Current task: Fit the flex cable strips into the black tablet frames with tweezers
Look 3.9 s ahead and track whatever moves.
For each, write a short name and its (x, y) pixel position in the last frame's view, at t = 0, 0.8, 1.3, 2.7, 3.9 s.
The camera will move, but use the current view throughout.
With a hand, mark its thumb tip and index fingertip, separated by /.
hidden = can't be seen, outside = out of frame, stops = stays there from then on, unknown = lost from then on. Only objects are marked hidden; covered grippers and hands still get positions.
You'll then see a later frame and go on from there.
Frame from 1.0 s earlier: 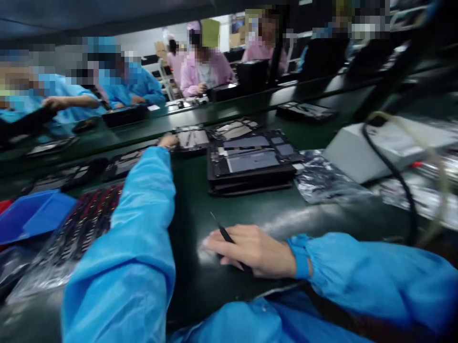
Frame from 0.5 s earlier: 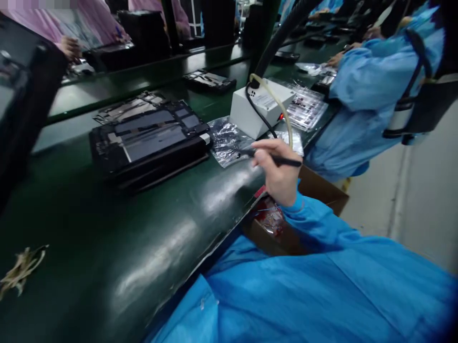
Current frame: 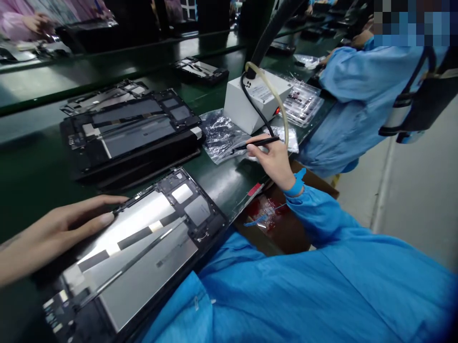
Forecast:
black tweezers: (258, 143) (255, 143) (262, 143) (160, 178) (131, 192)
black tablet frame with silver panel: (136, 252) (141, 250) (149, 248) (116, 290) hidden
left hand: (116, 211)/(124, 202) (119, 215)/(129, 205) (124, 206)/(136, 192) (112, 226)/(123, 215) unknown
right hand: (247, 145)/(245, 144) (244, 146)/(242, 145) (253, 145)/(250, 143) (150, 187)/(147, 184) (119, 206)/(126, 205)

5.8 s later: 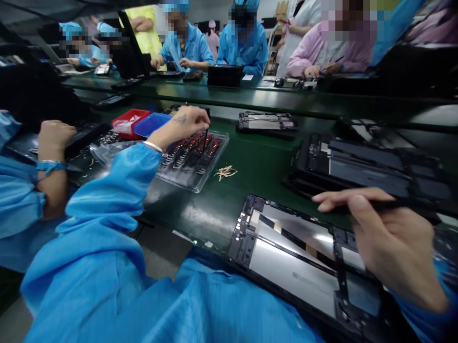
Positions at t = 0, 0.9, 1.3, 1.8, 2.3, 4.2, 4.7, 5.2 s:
black tweezers: (379, 206) (310, 196) (301, 205) (310, 194) (321, 190) hidden (342, 218) (347, 204)
thin black flex cable strip: (205, 139) (284, 195) (280, 205) (286, 203) (287, 197) hidden (269, 230) (293, 203)
tan adhesive backing strip: hidden (281, 178) (285, 186) (228, 164) hidden hidden hidden hidden
left hand: (209, 128)/(210, 128) (282, 206)/(282, 201) (275, 194)/(269, 196) (222, 158)/(227, 160) (305, 182)/(290, 193) (194, 239)/(198, 236) (203, 247)/(209, 240) (286, 197)/(273, 202)
right hand: (339, 191)/(322, 198) (281, 197)/(277, 199) (281, 200)/(277, 204) (283, 195)/(281, 198) (292, 189)/(288, 188) unknown

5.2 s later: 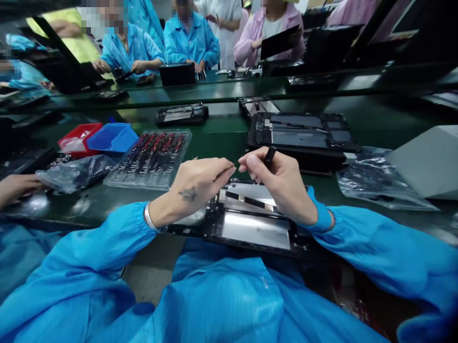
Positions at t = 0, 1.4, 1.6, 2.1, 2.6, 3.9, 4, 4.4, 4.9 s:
black tweezers: (268, 159) (297, 187) (297, 187) (297, 187) (299, 186) (294, 242) (285, 246) (272, 220) (410, 249)
black tablet frame with silver panel: (254, 217) (257, 208) (257, 209) (257, 210) (258, 207) (255, 216) (259, 211) (258, 205) (394, 171)
thin black flex cable strip: (237, 171) (269, 187) (269, 188) (270, 188) (271, 187) (280, 189) (280, 188) (277, 176) hidden
left hand: (232, 168)/(226, 176) (244, 189)/(248, 187) (245, 191)/(250, 188) (246, 190)/(251, 191) (247, 190)/(256, 189) (267, 185)/(280, 184) (270, 181)/(272, 183) (270, 173)/(269, 175) (265, 151)/(258, 157)
right hand: (245, 157)/(242, 168) (285, 188)/(288, 193) (285, 189)/(288, 192) (285, 188)/(287, 192) (285, 186)/(290, 191) (312, 250)/(254, 230) (298, 256)/(246, 241) (257, 231)/(249, 203) (338, 209)/(346, 197)

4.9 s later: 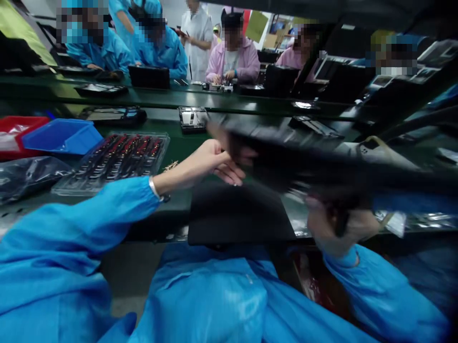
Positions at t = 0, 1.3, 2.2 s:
black tweezers: (341, 217) hidden (259, 227)
black tablet frame with silver panel: (329, 167) (292, 144) (241, 215)
left hand: (247, 154)/(241, 160) (240, 164)/(232, 164) (198, 195)/(196, 183)

